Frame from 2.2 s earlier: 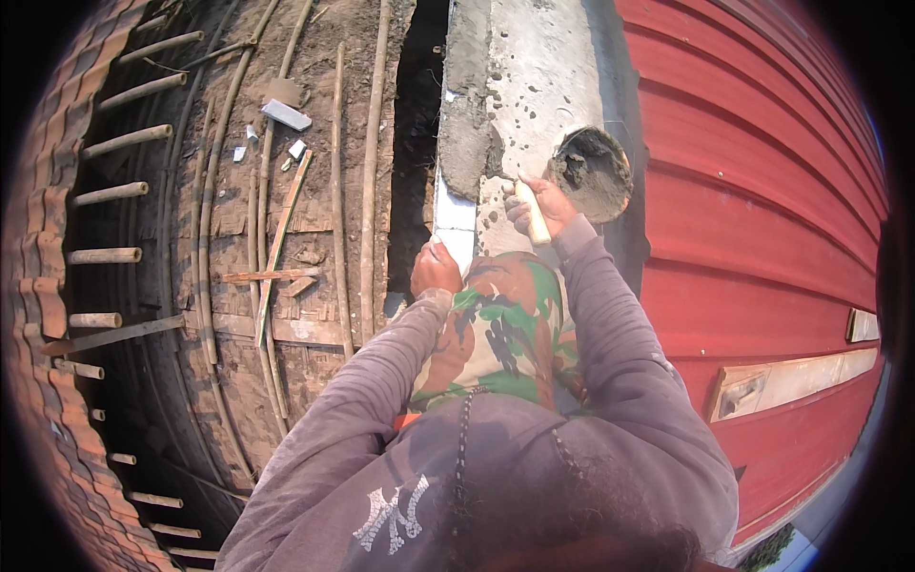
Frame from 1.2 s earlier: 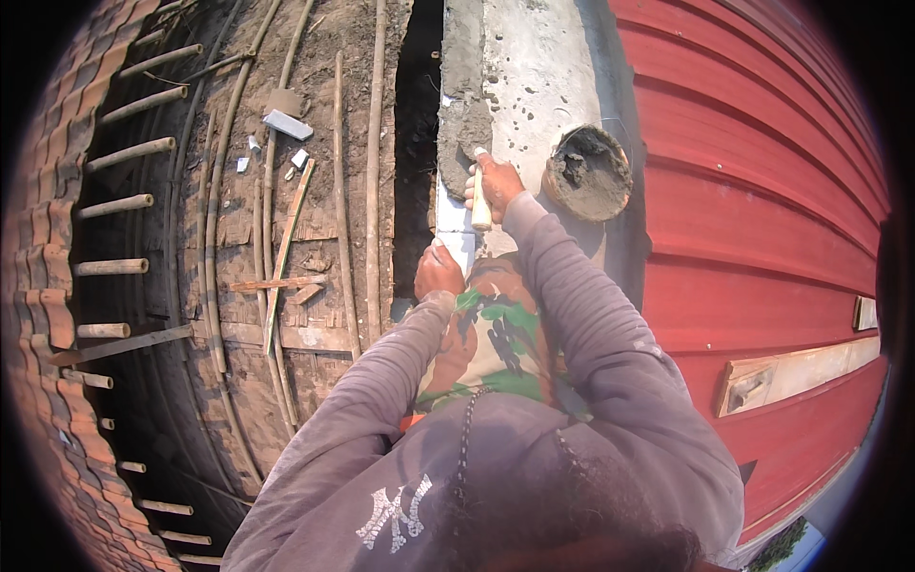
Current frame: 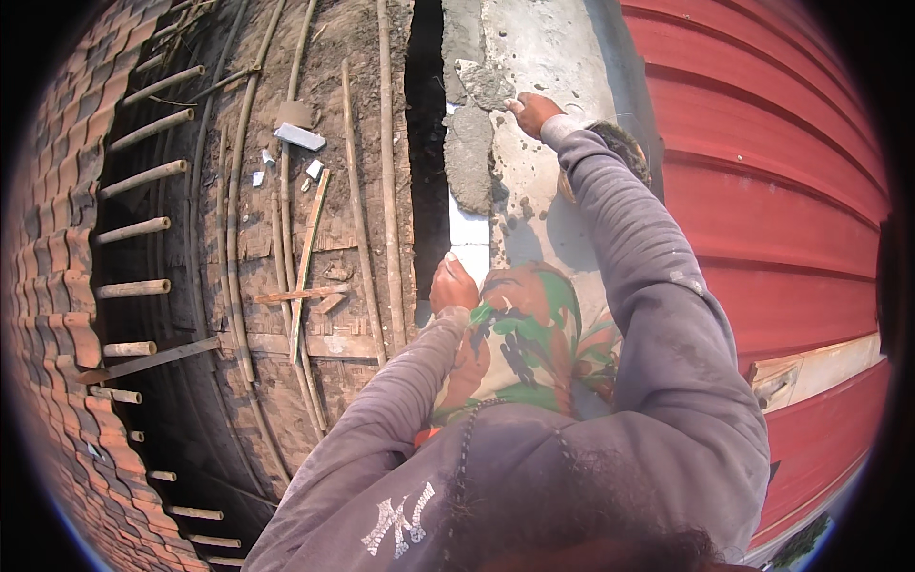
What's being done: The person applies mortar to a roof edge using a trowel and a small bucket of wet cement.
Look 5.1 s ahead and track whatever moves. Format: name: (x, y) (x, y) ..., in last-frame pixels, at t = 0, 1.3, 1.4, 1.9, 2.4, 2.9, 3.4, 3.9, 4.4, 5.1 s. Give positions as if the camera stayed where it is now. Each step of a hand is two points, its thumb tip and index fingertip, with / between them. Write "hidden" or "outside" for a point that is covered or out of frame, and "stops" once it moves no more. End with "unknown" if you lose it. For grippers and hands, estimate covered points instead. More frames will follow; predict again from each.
mortar trowel with pale wooden handle: (500, 94) (504, 188) (507, 186) (542, 143) (522, 137) (501, 170) (628, 193) (601, 191) (501, 160) (502, 135)
right hand: (505, 102)/(520, 108) (502, 202)/(506, 210) (506, 201)/(509, 209) (548, 166)/(539, 172) (516, 151)/(508, 153) (516, 172)/(504, 189) (632, 209)/(643, 215) (605, 210)/(601, 221) (522, 167)/(507, 179) (519, 145)/(533, 141)

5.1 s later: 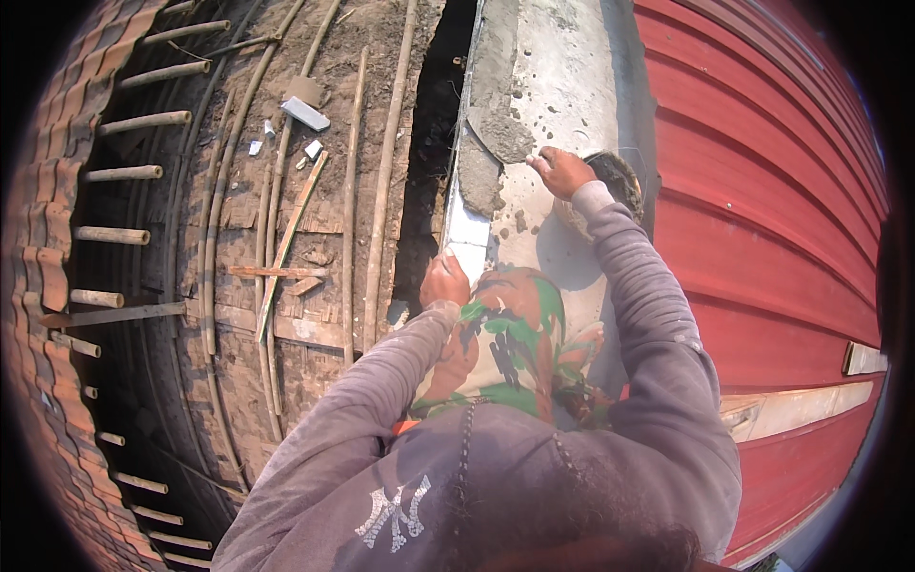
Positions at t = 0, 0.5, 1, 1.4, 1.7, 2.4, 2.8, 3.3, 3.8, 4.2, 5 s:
mortar trowel with pale wooden handle: (516, 146) (523, 142) (531, 107) (518, 147) (513, 215) (522, 196) (525, 218) (535, 213) (528, 210) (515, 195) (529, 105)
right hand: (532, 159)/(544, 158) (531, 149)/(544, 156) (542, 116)/(554, 115) (531, 155)/(542, 153) (532, 228)/(542, 221) (540, 210)/(551, 206) (547, 230)/(558, 225) (559, 231)/(573, 225) (554, 221)/(567, 219) (536, 210)/(548, 204) (550, 132)/(557, 123)

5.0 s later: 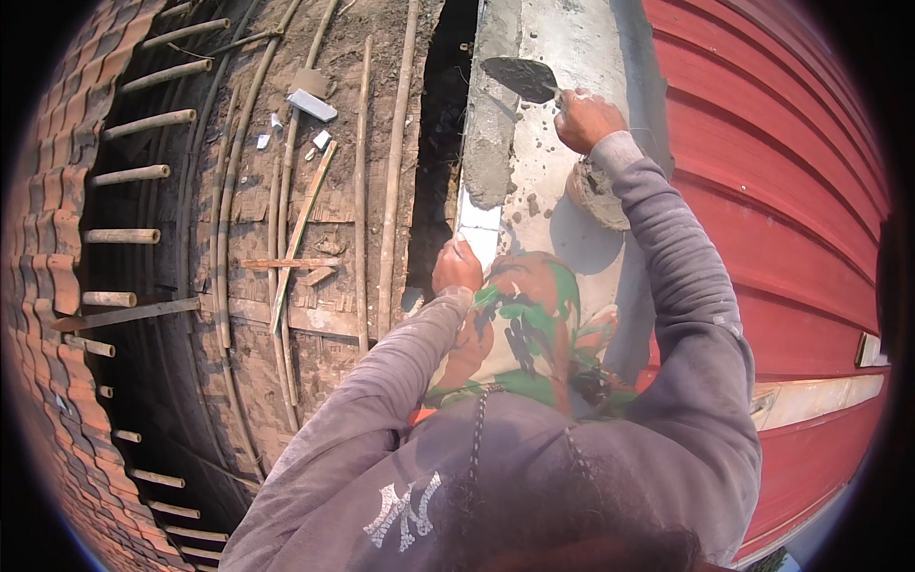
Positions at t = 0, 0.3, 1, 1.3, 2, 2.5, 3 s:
mortar trowel with pale wooden handle: (540, 87) (498, 57) (531, 130) (501, 183) (521, 118) outside (484, 66)
right hand: (562, 114)/(569, 105) (511, 66)/(516, 64) (564, 166)/(561, 152) (522, 204)/(529, 193) (540, 135)/(548, 132) (552, 14)/(535, 3) (499, 51)/(482, 50)

